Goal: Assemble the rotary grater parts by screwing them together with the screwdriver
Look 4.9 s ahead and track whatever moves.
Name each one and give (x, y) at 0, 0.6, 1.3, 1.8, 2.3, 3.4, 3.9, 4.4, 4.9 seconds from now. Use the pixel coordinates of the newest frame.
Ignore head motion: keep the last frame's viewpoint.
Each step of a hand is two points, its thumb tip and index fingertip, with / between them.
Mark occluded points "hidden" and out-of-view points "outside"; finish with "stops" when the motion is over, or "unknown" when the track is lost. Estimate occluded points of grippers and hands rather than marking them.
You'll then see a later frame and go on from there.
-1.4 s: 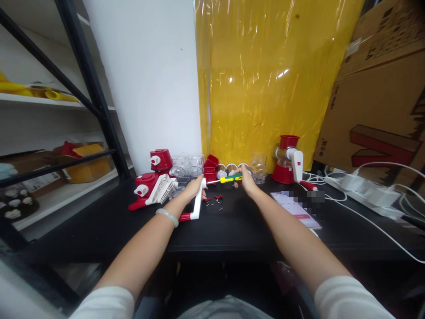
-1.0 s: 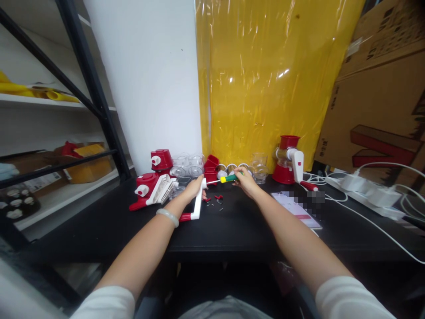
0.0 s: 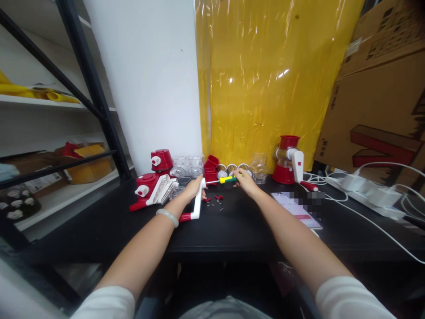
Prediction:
right hand: (232, 171)/(233, 175) (234, 176)/(234, 171) (232, 173)/(234, 174) (235, 173)/(235, 172) (232, 173)/(234, 176) (232, 173)/(235, 173) (236, 169)/(236, 173) (233, 172)/(237, 167) (236, 163)/(237, 168)

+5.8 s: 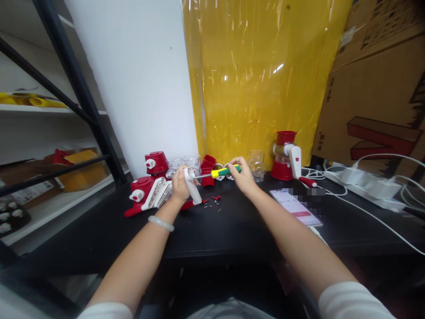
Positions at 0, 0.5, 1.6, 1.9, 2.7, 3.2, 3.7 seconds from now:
white crank handle with red grip: (193, 189) (194, 189) (191, 184) (193, 185) (193, 186) (194, 190) (196, 198)
left hand: (182, 167)/(192, 172) (184, 171)/(194, 174) (183, 177)/(191, 174) (184, 177)/(194, 175) (183, 175)/(194, 174) (185, 169)/(195, 173) (197, 166)/(203, 180)

